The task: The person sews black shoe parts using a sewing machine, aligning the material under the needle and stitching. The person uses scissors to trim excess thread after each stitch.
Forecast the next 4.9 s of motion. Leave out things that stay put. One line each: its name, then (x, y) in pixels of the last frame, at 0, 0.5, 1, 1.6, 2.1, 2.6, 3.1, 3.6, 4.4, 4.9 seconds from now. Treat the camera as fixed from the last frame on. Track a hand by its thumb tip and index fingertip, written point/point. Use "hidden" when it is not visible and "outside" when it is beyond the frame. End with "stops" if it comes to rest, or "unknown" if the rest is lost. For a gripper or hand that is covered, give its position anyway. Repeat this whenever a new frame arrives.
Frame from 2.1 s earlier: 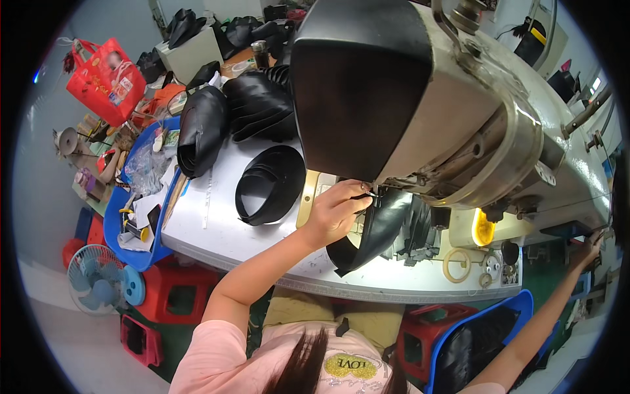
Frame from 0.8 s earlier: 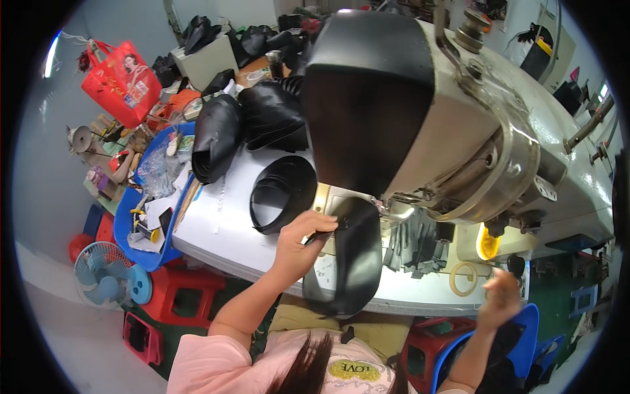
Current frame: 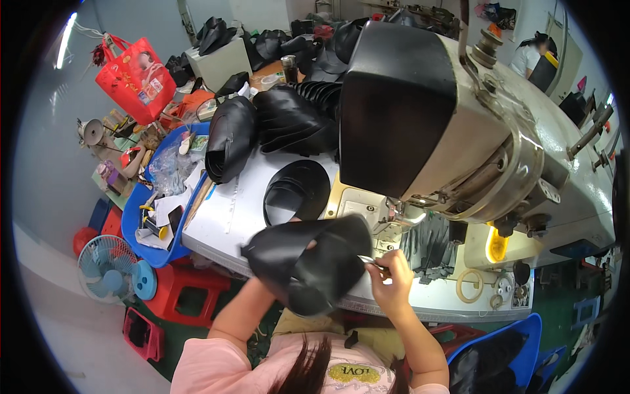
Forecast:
black leather shoe upper: (310, 261) (305, 194) (296, 186) stops
black leather shoe upper: (231, 136) (231, 136) (231, 136) (226, 143) (319, 251) (365, 264) (365, 260) (369, 263) (367, 243) (386, 256)
black leather strap: hidden hidden hidden (415, 253) (405, 294) (361, 308) (360, 309) (360, 293) (350, 256) (357, 231)
small thread scissors: (372, 263) (418, 277) (416, 236) (430, 245) (411, 268) (382, 300) (384, 300) (413, 259) (407, 248) hidden
left hand: (313, 243)/(316, 235) (280, 198)/(288, 177) (224, 174)/(227, 170) (209, 158)/(209, 154) (308, 260)/(318, 257) (352, 275)/(363, 283) (364, 277)/(365, 282) (372, 280)/(373, 277) (360, 262)/(358, 254) (392, 219)/(391, 210)
right hand: (368, 265)/(378, 263) (409, 273)/(416, 273) (412, 240)/(422, 232) (428, 243)/(432, 240) (415, 285)/(413, 286) (366, 292)/(366, 299) (368, 293)/(371, 296) (388, 287)/(385, 268) (374, 260)/(377, 247) (411, 231)/(410, 228)

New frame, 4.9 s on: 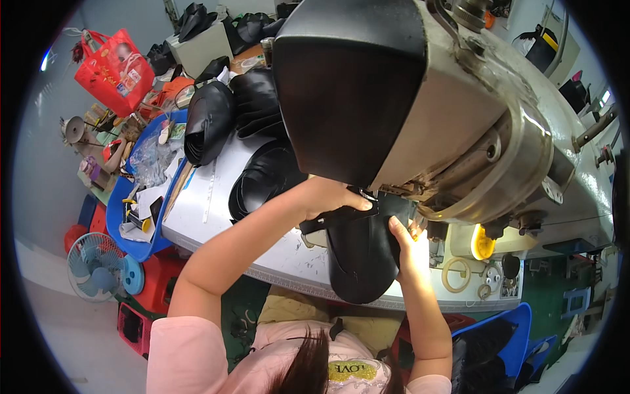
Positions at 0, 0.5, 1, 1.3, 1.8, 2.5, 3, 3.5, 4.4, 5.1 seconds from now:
black leather shoe upper: (362, 246) (353, 239) (352, 238) hidden hidden hidden hidden (361, 244) (329, 235) (322, 232)
black leather strap: (333, 219) hidden hidden hidden hidden hidden hidden (335, 203) hidden (320, 268)
small thread scissors: hidden hidden hidden hidden hidden (505, 283) hidden hidden (368, 271) (411, 283)
right hand: (391, 219)/(391, 215) (391, 216)/(395, 228) (388, 215)/(391, 232) (420, 246)/(413, 250) (603, 248)/(602, 244) (506, 279)/(506, 263) (561, 270)/(563, 260) (606, 246)/(605, 245) (372, 273)/(370, 269) (395, 293)/(399, 270)

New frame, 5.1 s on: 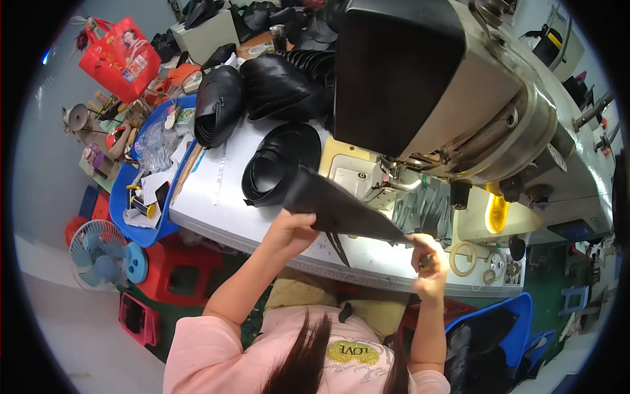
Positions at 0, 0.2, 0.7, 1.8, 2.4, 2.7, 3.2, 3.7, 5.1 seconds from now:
black leather shoe upper: (340, 209) (375, 231) (347, 222) (360, 224) (365, 225) (367, 224) (367, 224) (366, 223) (381, 226)
black leather strap: (337, 246) (337, 253) (340, 257) (342, 255) (343, 251) (345, 250) (346, 249) (345, 248) (366, 260)
small thread scissors: (425, 260) (436, 230) (386, 277) (400, 253) (408, 257) (410, 256) (411, 258) (408, 258) hidden
left hand: (316, 211)/(320, 194) (343, 243)/(355, 242) (325, 247)/(339, 240) (344, 254)/(344, 235) (362, 262)/(354, 236) (365, 260)/(357, 234) (365, 258)/(357, 233) (363, 259)/(355, 233) (353, 273)/(369, 284)
right hand: (411, 270)/(413, 247) (412, 227)/(416, 218) (372, 269)/(374, 269) (368, 271)/(371, 244) (369, 272)/(375, 242) (376, 267)/(380, 243) (375, 263)/(379, 246) (370, 269)/(376, 246) (396, 265)/(396, 239)

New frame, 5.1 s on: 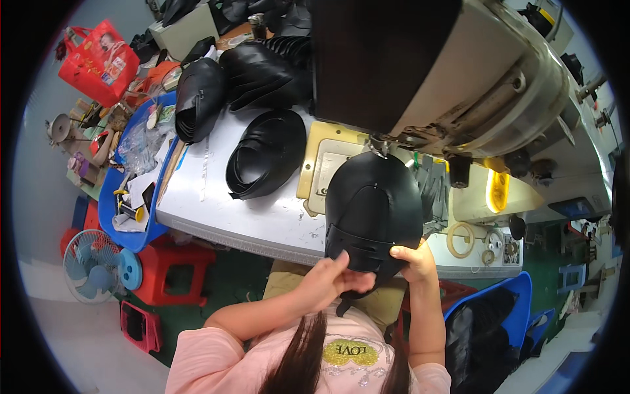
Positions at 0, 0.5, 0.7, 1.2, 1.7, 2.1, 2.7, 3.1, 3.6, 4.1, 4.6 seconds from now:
black leather shoe upper: (374, 212) (364, 224) (363, 226) (361, 215) (377, 197) (377, 199) (381, 198) (382, 193) stops
black leather strap: (360, 248) (361, 248) (361, 249) (356, 235) (356, 158) hidden hidden hidden hidden hidden hidden
small thread scissors: hidden (408, 235) (405, 235) (400, 223) (415, 202) hidden hidden hidden hidden hidden hidden
left hand: (347, 263)/(365, 274) (345, 266)/(362, 257) (341, 267)/(357, 256) (341, 259)/(352, 246) (349, 188)/(364, 180) (358, 173)/(369, 166) (356, 167)/(368, 165) (360, 158)/(365, 157) stops
right hand: (391, 252)/(390, 225) (372, 256)/(370, 229) (370, 256)/(367, 230) (364, 243)/(362, 214) (391, 196)/(391, 191) (401, 192)/(405, 191) (401, 189)/(410, 196) (413, 190)/(418, 188) (614, 219)/(614, 217) (596, 223)/(596, 218) (577, 237)/(585, 233)

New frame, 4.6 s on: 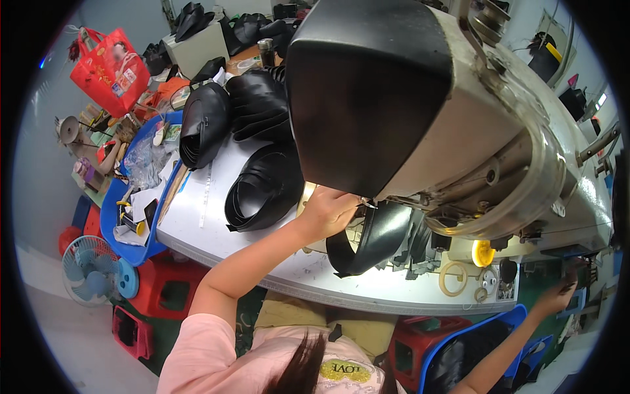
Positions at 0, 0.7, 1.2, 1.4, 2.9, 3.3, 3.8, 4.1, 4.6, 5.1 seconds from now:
black leather shoe upper: (376, 238) (374, 243) (364, 244) (342, 243) (307, 244) (301, 245) stops
left hand: (356, 201)/(361, 201) (356, 216)/(364, 212) (349, 220)/(359, 213) (330, 224)/(334, 215) (303, 271)/(320, 253) (349, 238)/(357, 225) (373, 213)/(381, 203) (372, 215)/(375, 208) (373, 208)/(379, 200) (382, 231)/(391, 217)
right hand: (573, 273)/(581, 267) (611, 252)/(612, 249) (601, 269)/(605, 263) (431, 253)/(439, 243) (404, 224)/(406, 232) (398, 218)/(403, 217) (400, 221)/(401, 218) (390, 219)/(399, 216) (390, 223)/(396, 224) (404, 249)/(415, 243)

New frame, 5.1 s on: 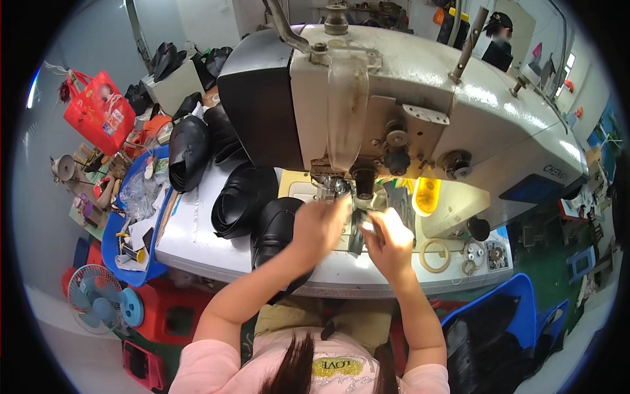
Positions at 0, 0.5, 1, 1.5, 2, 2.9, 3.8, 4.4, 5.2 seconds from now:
small thread scissors: (372, 227) (457, 203) (442, 229) (386, 271) (372, 272) (353, 273) (362, 259) (334, 275) (337, 271)
bobbin with black thread: (460, 167) (458, 172) (468, 190) (391, 248) (344, 277) (336, 266) hidden hidden hidden
metal bobbin case: hidden hidden hidden (324, 262) (320, 277) (336, 267) (342, 188) (344, 186) (348, 189)
left hand: (345, 214)/(348, 200) (329, 277)/(334, 271) (329, 268)/(336, 260) (319, 259)/(322, 256) (335, 269)/(338, 265) (341, 270)/(337, 254) (336, 204)/(342, 191) (336, 207)/(342, 188) (337, 220)/(344, 203)
right hand: (366, 225)/(373, 217) (455, 172)/(467, 163) (444, 190)/(469, 175) (381, 252)/(388, 223) (343, 282)/(347, 270) (352, 259)/(350, 257) (352, 258)/(361, 242) (336, 277)/(339, 267) (338, 274)/(341, 263)

